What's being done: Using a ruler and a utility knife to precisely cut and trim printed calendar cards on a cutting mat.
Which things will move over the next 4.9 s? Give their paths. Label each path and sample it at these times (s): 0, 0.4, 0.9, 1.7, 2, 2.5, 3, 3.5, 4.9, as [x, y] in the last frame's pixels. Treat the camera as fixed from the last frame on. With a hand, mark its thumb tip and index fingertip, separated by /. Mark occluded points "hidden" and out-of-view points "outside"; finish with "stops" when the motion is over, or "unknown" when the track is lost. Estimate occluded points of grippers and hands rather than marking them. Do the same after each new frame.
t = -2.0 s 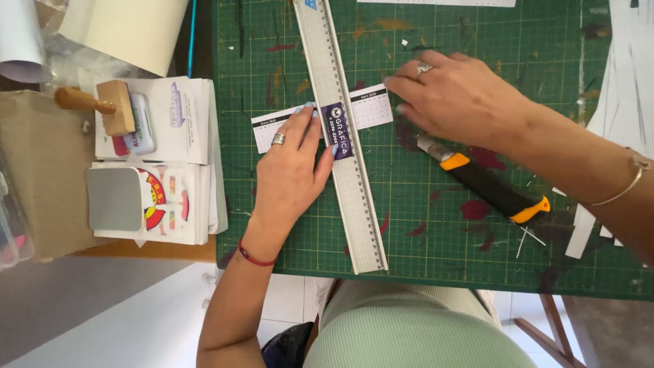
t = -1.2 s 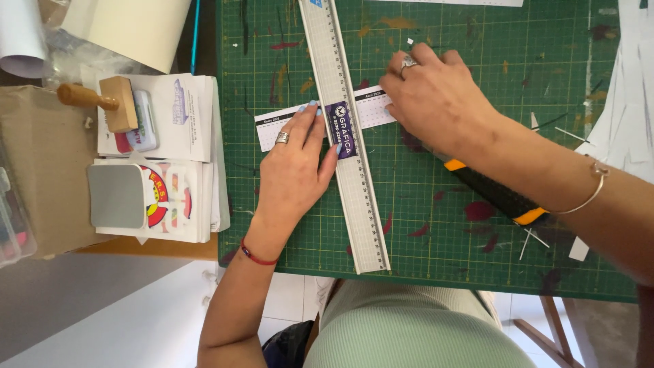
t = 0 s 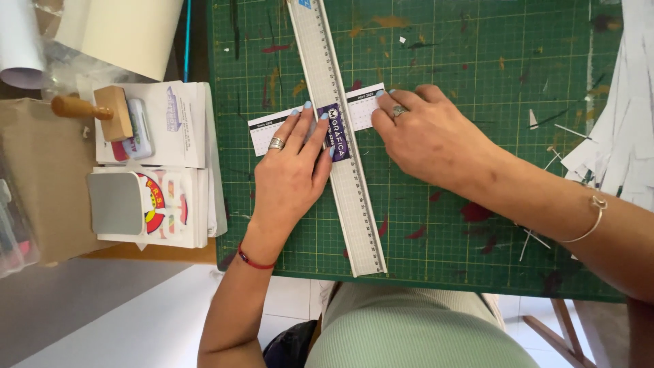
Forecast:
black and yellow utility knife: hidden hidden hidden hidden [463, 167] [432, 152] [371, 127] [365, 119] [379, 165]
stack of printed calendar strips: [317, 120] [318, 118] [318, 117] [315, 120] [258, 135] stops
left hand: [327, 147]/[326, 120] [328, 146]/[328, 120] [327, 146]/[327, 120] [347, 148]/[332, 119] [341, 148]/[337, 114] [350, 157]/[339, 108] [353, 155]/[339, 108] [353, 157]/[338, 102] [356, 156]/[344, 102]
right hand: [381, 130]/[377, 112] [369, 155]/[384, 123] [371, 153]/[385, 124] [382, 131]/[383, 114] [457, 179]/[484, 154] [430, 159]/[428, 112] [384, 141]/[375, 102] [390, 151]/[369, 104] [405, 196]/[376, 148]

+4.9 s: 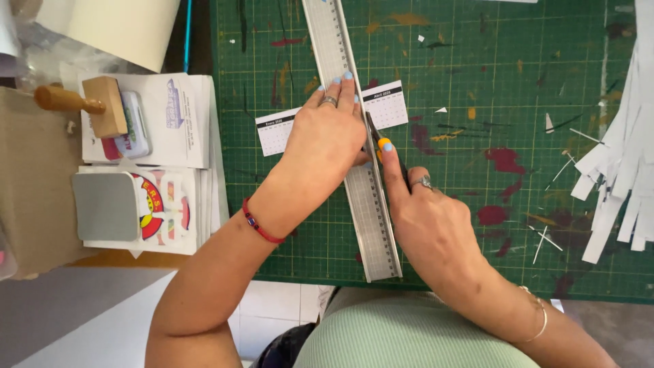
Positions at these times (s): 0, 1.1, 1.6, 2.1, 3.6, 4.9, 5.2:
black and yellow utility knife: [394, 168] [407, 159] [389, 138] [397, 173] [513, 198] stops
stack of small April calendar cards: [385, 105] [385, 105] [385, 105] [385, 105] [397, 127] stops
left hand: [364, 157]/[353, 102] [361, 158]/[349, 98] [362, 156]/[350, 100] [364, 157]/[349, 102] [361, 141]/[353, 108] [391, 173]/[396, 152] [391, 171]/[396, 148]
right hand: [419, 200]/[392, 151] [435, 189]/[415, 142] [405, 168]/[386, 120] [418, 204]/[391, 154] [406, 129]/[382, 79] [484, 149]/[475, 124] [426, 81]/[405, 81]

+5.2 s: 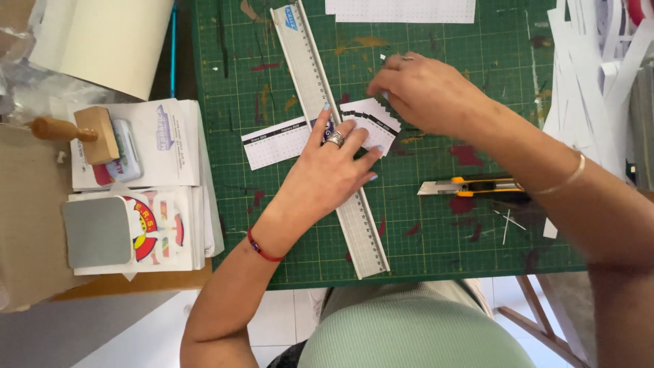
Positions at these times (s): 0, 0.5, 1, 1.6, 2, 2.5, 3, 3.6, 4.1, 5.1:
stack of small April calendar cards: [373, 124] [373, 122] [373, 124] [383, 113] [396, 127] [419, 96] [413, 93] [419, 93] [416, 74] [433, 88]
left hand: [371, 172]/[372, 150] [371, 171]/[372, 146] [372, 173]/[373, 145] [373, 155]/[379, 121] [387, 125]/[386, 106] [391, 93]/[398, 90] [390, 95]/[392, 86] [396, 97]/[399, 89] [419, 80]/[416, 82] [426, 91]/[439, 87]
right hand: [392, 90]/[375, 92] [384, 87]/[374, 97] [372, 88]/[375, 95] [391, 102]/[390, 100] [407, 122]/[404, 111] [424, 99]/[423, 89] [420, 102]/[424, 87] [435, 110]/[431, 79] [425, 85]/[426, 73] [456, 81]/[435, 60]

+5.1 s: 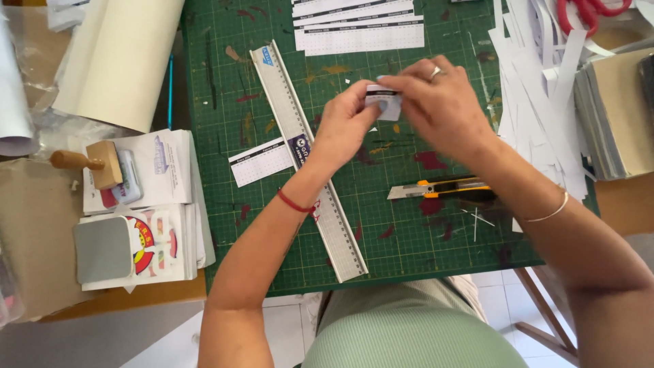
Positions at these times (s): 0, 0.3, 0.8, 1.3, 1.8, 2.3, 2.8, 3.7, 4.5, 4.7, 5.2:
metal ruler with purple sticker: [306, 157] [306, 157] [306, 157] [306, 157] [308, 155] [309, 157] [284, 171] stops
stack of printed calendar strips: [265, 162] [265, 162] [267, 155] [276, 154] [282, 154] [282, 155] [268, 155] [264, 159] stops
stack of small April calendar cards: [383, 102] [428, 75] [450, 64] [440, 69] stops
left hand: [380, 106]/[391, 101] [370, 122]/[371, 87] [233, 186]/[247, 168] [246, 174]/[254, 157] [261, 184]/[269, 165] [260, 183]/[266, 167] [248, 177]/[250, 147] [271, 172]/[264, 152] [270, 172]/[263, 154] [270, 172]/[267, 155] [280, 174]/[269, 160]
right hand: [403, 95]/[382, 79] [448, 57]/[433, 51] [461, 45]/[452, 51] [405, 116]/[420, 110] [332, 196]/[355, 196] [337, 195]/[350, 198] [312, 213]/[324, 215] stops

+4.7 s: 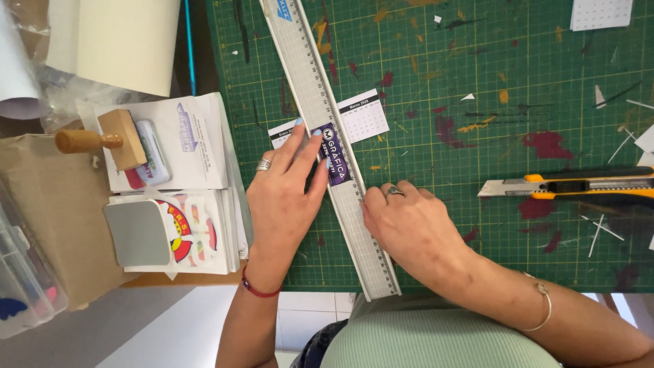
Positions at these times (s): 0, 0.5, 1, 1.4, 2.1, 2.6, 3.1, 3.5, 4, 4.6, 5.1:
black and yellow utility knife: [572, 187] [572, 187] [572, 187] [572, 187] [572, 187] [572, 187] [562, 181] [415, 152] [360, 144] [358, 147] [361, 150]
stack of printed calendar strips: [305, 131] [303, 132] [303, 132] [303, 131] [301, 132] [277, 128] stops
stack of small March calendar cards: [363, 116] [364, 114] [364, 114] [364, 114] [364, 114] [360, 134] stops
left hand: [320, 157]/[317, 137] [333, 160]/[319, 143] [334, 161]/[316, 140] [334, 161]/[316, 141] [334, 161]/[319, 138] [334, 159]/[331, 137] [336, 162]/[334, 136] [336, 163]/[328, 122] [343, 162]/[329, 117] [342, 160]/[325, 123] [337, 165]/[324, 132]
right hand: [369, 205]/[385, 216] [370, 205]/[384, 216] [367, 208]/[381, 216] [366, 209]/[382, 216] [367, 208]/[383, 216] [383, 224]/[402, 218] [565, 193]/[573, 157] [410, 171]/[424, 126] [383, 169]/[363, 123] [383, 176]/[358, 125] [381, 170]/[362, 121]

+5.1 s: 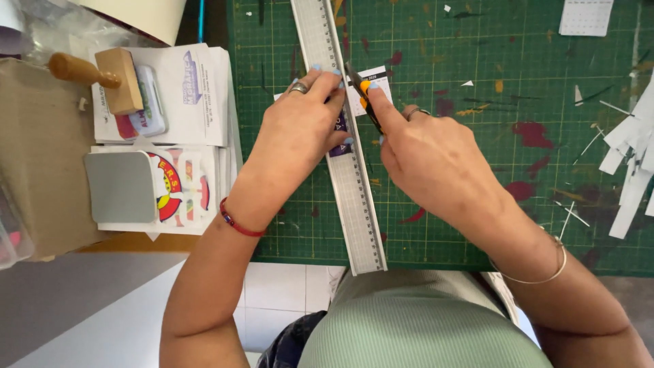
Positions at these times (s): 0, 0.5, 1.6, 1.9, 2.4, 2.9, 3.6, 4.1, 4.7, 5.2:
black and yellow utility knife: [376, 112] [373, 112] [391, 177] [391, 136] [374, 128] [381, 156] [391, 178] [448, 198] [380, 115] [390, 172]
right hand: [389, 138]/[376, 89] [388, 144]/[372, 96] [401, 212]/[380, 159] [405, 169]/[394, 116] [391, 160]/[369, 109] [398, 191]/[372, 141] [401, 210]/[382, 160] [457, 226]/[452, 169] [391, 145]/[376, 97] [405, 201]/[381, 152]

